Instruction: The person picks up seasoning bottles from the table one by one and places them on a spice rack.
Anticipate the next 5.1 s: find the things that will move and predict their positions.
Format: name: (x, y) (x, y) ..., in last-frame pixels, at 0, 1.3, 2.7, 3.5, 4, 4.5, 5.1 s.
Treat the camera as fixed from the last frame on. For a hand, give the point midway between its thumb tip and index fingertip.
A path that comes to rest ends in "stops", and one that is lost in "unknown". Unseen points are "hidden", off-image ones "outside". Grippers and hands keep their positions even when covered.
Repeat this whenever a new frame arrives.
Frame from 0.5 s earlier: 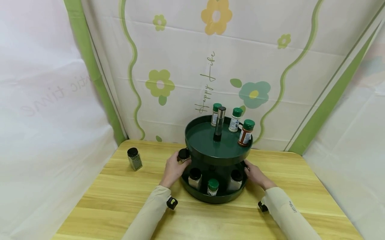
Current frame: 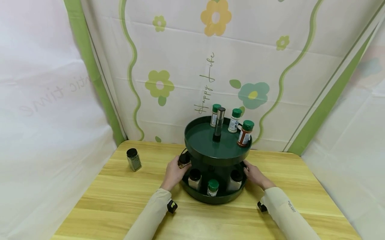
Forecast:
black-capped jar of brown seasoning: (184, 160) (186, 162) (188, 170) stops
left hand: (188, 164) (188, 167) (151, 165) (127, 161) (129, 158) stops
right hand: (244, 164) (243, 164) (245, 169) stops

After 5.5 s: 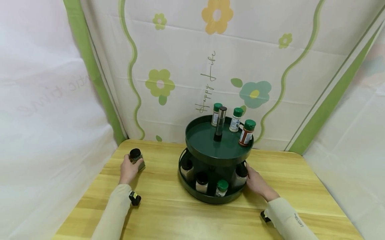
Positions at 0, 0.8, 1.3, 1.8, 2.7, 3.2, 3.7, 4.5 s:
black-capped jar of green herbs: (137, 159) (151, 156) (159, 155) (168, 154) (179, 155) (182, 155) (185, 157) (185, 158)
left hand: (134, 157) (151, 155) (159, 153) (168, 154) (181, 156) (184, 156) (187, 160) (186, 162)

